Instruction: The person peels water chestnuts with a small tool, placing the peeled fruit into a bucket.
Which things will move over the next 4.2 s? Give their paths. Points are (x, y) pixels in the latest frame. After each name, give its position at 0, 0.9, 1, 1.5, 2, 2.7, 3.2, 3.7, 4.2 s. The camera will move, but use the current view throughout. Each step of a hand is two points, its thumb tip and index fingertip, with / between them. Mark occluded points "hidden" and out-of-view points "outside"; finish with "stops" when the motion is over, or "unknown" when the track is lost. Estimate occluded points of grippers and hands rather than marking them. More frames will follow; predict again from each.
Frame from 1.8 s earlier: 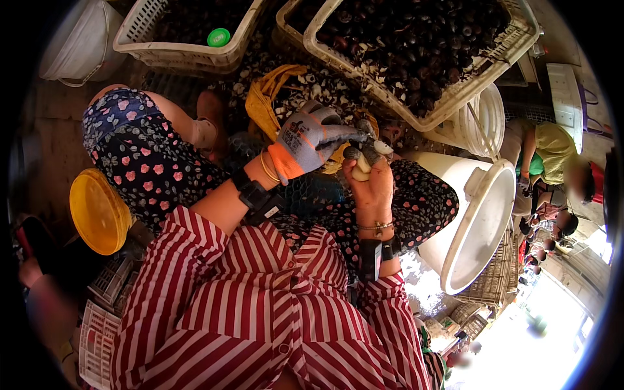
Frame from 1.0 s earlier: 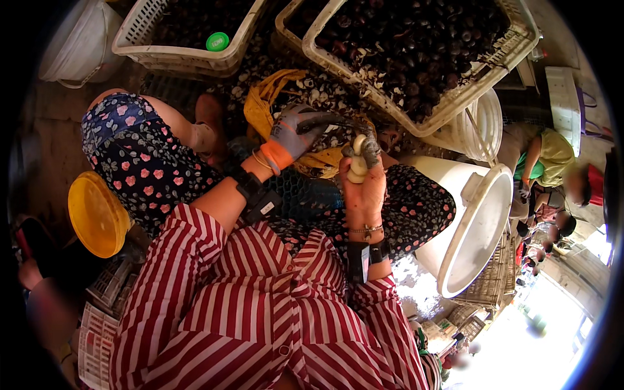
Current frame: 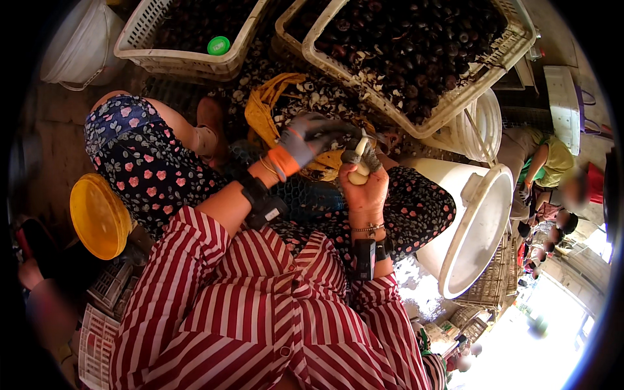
small peeling knife: (355, 132) (344, 127) (362, 146) (361, 143) (349, 133) (342, 129) (329, 118) (313, 112) (338, 124)
handful of peeled water chestnuts: (360, 166) (355, 168) (353, 170) (350, 172) (353, 168) (352, 168) (375, 145) hidden hidden
water chestnut: hidden hidden hidden hidden hidden hidden hidden (394, 79) (331, 139)
left hand: (334, 138)/(344, 126) (328, 139)/(337, 126) (336, 144)/(351, 136) (331, 142)/(352, 137) (334, 142)/(345, 129) (326, 136)/(332, 126) (305, 128)/(307, 121) (302, 119)/(304, 107) (328, 134)/(333, 132)
right hand: (372, 153)/(367, 144) (365, 156)/(363, 146) (362, 159)/(363, 152) (363, 164)/(368, 167) (364, 157)/(360, 147) (366, 157)/(362, 145) (380, 122)/(376, 127) (393, 89)/(405, 82) (331, 158)/(340, 137)

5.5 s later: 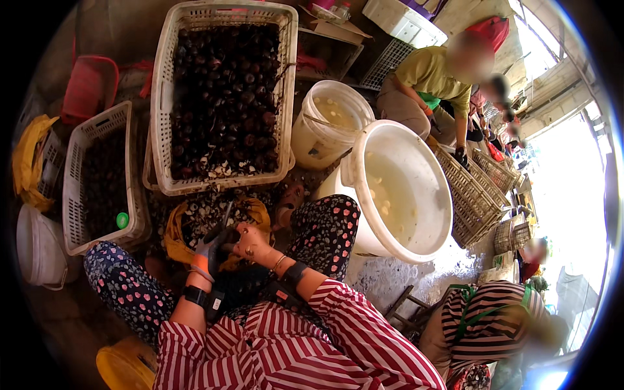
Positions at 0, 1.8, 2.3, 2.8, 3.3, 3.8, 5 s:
small peeling knife: (225, 218) (209, 221) (221, 221) (226, 225) (217, 228) (213, 230) (217, 224)
water chestnut: (232, 234) (223, 238) (225, 240) (227, 241) (222, 242) hidden (223, 240)
right hand: (234, 244)/(241, 239) (224, 247)/(233, 241) (226, 249)/(231, 234) (227, 250)/(232, 239) (226, 249)/(233, 246) (224, 253)/(228, 240) (228, 249)/(231, 237)

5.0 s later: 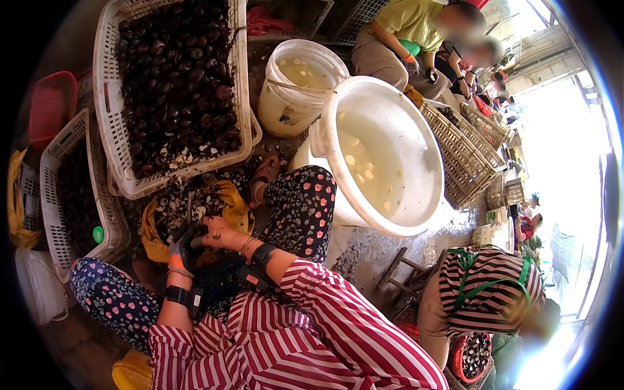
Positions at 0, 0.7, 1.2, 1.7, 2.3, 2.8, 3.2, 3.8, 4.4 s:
small peeling knife: (189, 214) (188, 217) (180, 217) (194, 215) (206, 218) (175, 215) (178, 213) (167, 212) (169, 215)
water chestnut: (199, 230) (201, 229) (205, 216) (209, 217) (214, 219) (201, 220) (198, 224) (201, 224) (184, 227)
left hand: (193, 230)/(194, 222) (195, 230)/(194, 220) (182, 226)/(185, 220) (186, 231)/(183, 220) (190, 232)/(190, 217) (174, 229)/(173, 218) (173, 230)/(173, 217) (170, 228)/(169, 216) (175, 229)/(176, 214)
right hand: (205, 239)/(207, 226) (204, 238)/(210, 228) (220, 228)/(221, 225) (218, 225)/(220, 223) (208, 232)/(206, 220) (201, 231)/(200, 219) (197, 236)/(194, 218) (198, 236)/(197, 215) (202, 232)/(202, 225)

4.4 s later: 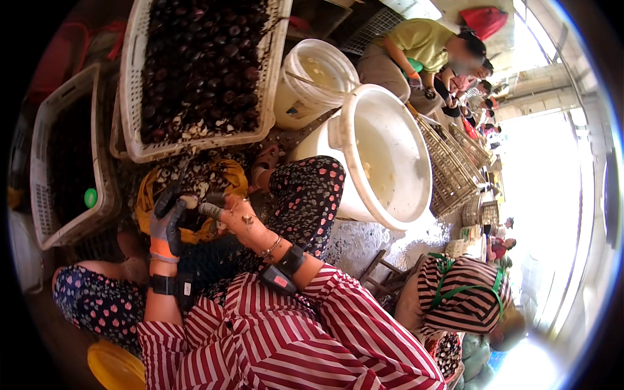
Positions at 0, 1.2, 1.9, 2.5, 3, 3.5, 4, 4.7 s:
small peeling knife: (177, 187) (200, 202) (203, 195) (190, 209) (209, 209) (199, 194) (181, 191) (196, 192)
water chestnut: (189, 202) (217, 199) (233, 185) hidden hidden (212, 203) (209, 203) (214, 198)
left hand: (184, 202)/(185, 187) (193, 212)/(194, 198) (192, 209)/(192, 198) (187, 217)/(187, 207) (188, 216)/(191, 207) (186, 212)/(189, 199) (185, 207)/(185, 193) (184, 206)/(188, 192)
right hand: (209, 209)/(207, 202) (210, 202)/(206, 190) (225, 191)/(227, 170) (237, 215)/(233, 209) (217, 237)/(218, 230) (213, 211)/(210, 204) (210, 212)/(208, 200) (219, 203)/(216, 196)

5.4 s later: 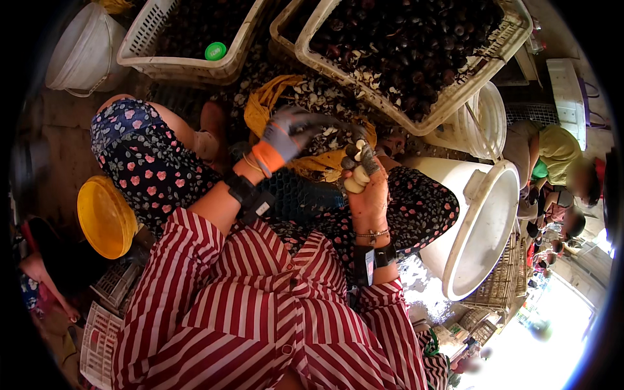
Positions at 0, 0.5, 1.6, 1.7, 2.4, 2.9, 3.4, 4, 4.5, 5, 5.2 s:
small peeling knife: (336, 122) (339, 121) (334, 125) (349, 138) (337, 124) (351, 135) (350, 137) (350, 135) (328, 115) (335, 113) (333, 100)
handful of peeled water chestnuts: (356, 179) (353, 174) (351, 175) (350, 174) (351, 173) (347, 172) (344, 176) (344, 174) (363, 157) hidden hidden
water chestnut: (360, 148) (360, 147) (356, 148) (350, 151) (356, 144) (351, 146) (346, 150) (346, 148) (366, 140) hidden hidden
water chestnut: hidden hidden hidden hidden hidden hidden hidden hidden hidden (402, 83) (358, 112)
left hand: (320, 136)/(333, 125) (324, 136)/(337, 124) (328, 138)/(334, 125) (332, 141)/(341, 129) (328, 136)/(333, 125) (332, 137)/(339, 126) (331, 138)/(335, 128) (325, 138)/(334, 130) (308, 123)/(310, 115) (314, 120)/(318, 112) (315, 117)/(319, 112)
right hand: (370, 157)/(364, 148) (369, 151)/(361, 141) (363, 153)/(361, 145) (362, 153)/(360, 145) (367, 158)/(364, 147) (362, 156)/(362, 146) (359, 158)/(358, 148) (361, 158)/(356, 147) (378, 120)/(367, 121) (393, 83)/(400, 89) (361, 110)/(357, 112)

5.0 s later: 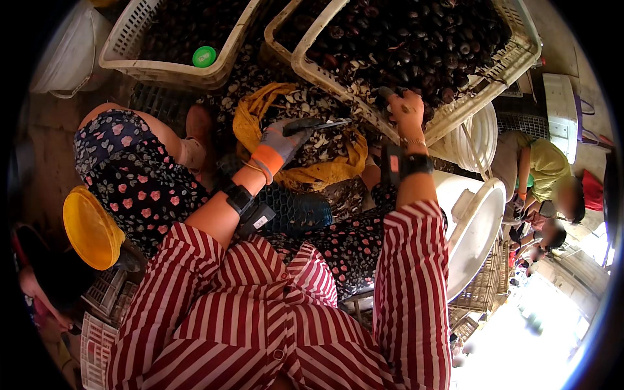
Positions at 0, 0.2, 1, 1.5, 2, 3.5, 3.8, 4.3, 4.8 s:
small peeling knife: (326, 124) (325, 112) (320, 127) (315, 125) (345, 152) (352, 159) (347, 153) (336, 134) (321, 133)
water chestnut: (394, 95) (350, 126) (350, 161) (351, 166) (352, 168) (339, 166) (329, 163) (329, 167) (359, 166)
left hand: (304, 131)/(308, 122) (305, 129)/(309, 122) (307, 136)/(310, 126) (312, 141)/(318, 129) (321, 158)/(336, 146) (338, 177)/(343, 156) (334, 170)/(341, 151) (322, 156)/(331, 148) (312, 144)/(317, 132)
right hand: (385, 95)/(392, 101) (353, 126)/(349, 126) (340, 168)/(345, 158) (348, 176)/(351, 160) (348, 174)/(350, 152) (325, 180)/(331, 166) (323, 178)/(333, 162) (329, 176)/(339, 162) (358, 180)/(358, 164)

